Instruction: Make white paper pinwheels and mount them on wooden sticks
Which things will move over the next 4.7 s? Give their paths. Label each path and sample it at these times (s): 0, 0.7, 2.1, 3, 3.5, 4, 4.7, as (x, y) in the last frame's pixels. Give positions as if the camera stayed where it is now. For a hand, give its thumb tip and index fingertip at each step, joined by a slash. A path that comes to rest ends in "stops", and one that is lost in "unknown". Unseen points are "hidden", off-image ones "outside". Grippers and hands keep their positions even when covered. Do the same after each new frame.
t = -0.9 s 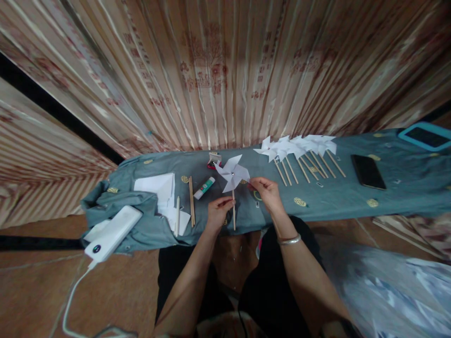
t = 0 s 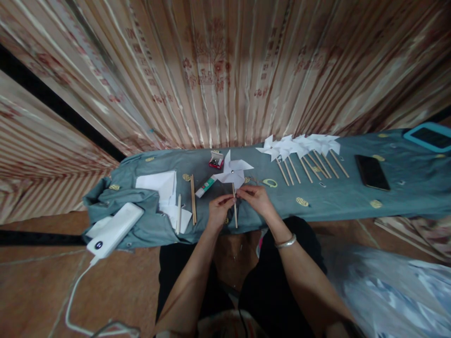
right hand: (236, 192)/(236, 197) (259, 171)/(258, 166) (245, 183)/(247, 186) (237, 188)/(240, 194) (255, 174)/(256, 170) (253, 176)/(254, 177) (246, 182)/(246, 185)

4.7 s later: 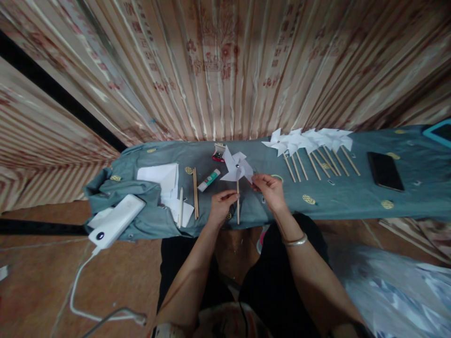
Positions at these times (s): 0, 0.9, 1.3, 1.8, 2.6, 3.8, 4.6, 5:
right hand: (251, 176)/(252, 180) (266, 167)/(263, 168) (260, 169)/(258, 167) (257, 172)/(257, 175) (247, 177)/(249, 184) (239, 183)/(242, 192) stops

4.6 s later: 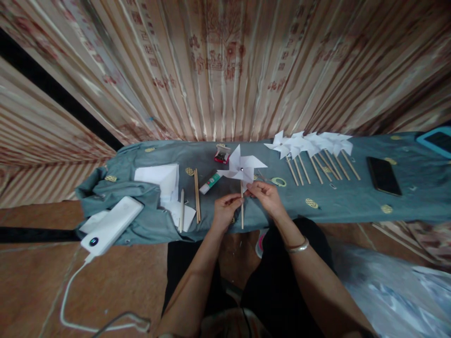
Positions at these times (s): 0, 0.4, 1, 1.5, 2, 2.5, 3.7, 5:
right hand: (247, 185)/(249, 194) (247, 186)/(249, 194) (261, 176)/(258, 182) (272, 170)/(268, 166) (268, 173)/(265, 169) (261, 174)/(256, 175) (267, 169)/(266, 157) (269, 172)/(268, 163)

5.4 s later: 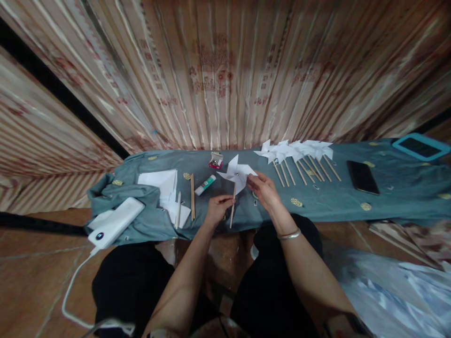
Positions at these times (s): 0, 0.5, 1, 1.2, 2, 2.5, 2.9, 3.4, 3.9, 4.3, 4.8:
right hand: (248, 174)/(249, 172) (247, 176)/(249, 178) (242, 177)/(243, 179) (245, 176)/(246, 180) (241, 176)/(240, 175) (242, 176)/(242, 176) (244, 172)/(244, 174) (250, 168)/(249, 165) (246, 173)/(249, 177) (240, 176)/(241, 175) (236, 182)/(237, 181)

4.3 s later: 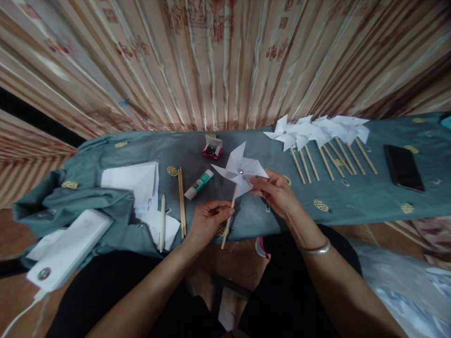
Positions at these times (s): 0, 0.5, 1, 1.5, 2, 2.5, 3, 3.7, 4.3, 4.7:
white paper pinwheel on a wooden stick: (240, 173) (240, 173) (241, 174) (240, 172) (241, 173) (242, 174) (248, 179) (247, 177) (252, 178) (252, 179)
right hand: (251, 180)/(250, 174) (244, 189)/(244, 183) (261, 172)/(262, 174) (249, 188)/(251, 187) (258, 179)/(256, 184) (272, 165)/(269, 163) (259, 177)/(250, 176) (262, 171)/(263, 155) (253, 180)/(254, 174) (253, 180)/(252, 175)

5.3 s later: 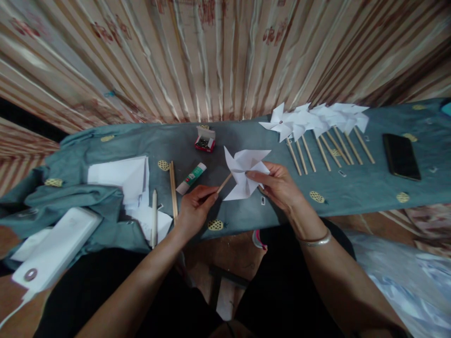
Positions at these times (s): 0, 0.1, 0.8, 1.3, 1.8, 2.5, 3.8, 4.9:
white paper pinwheel on a wooden stick: (245, 173) (242, 175) (221, 187) (219, 189) (219, 189) (218, 187) (211, 187) (213, 188)
left hand: (219, 195)/(222, 191) (218, 195)/(220, 188) (224, 193)/(221, 187) (222, 193)/(220, 186) (222, 193)/(220, 187) (222, 191)/(217, 184) (218, 192)/(214, 185) (217, 193)/(213, 186)
right hand: (246, 175)/(245, 171) (244, 178)/(243, 172) (222, 191)/(221, 183) (221, 192)/(221, 186) (220, 192)/(222, 182) (220, 190)/(231, 166) (219, 192)/(211, 190) (220, 191)/(216, 183)

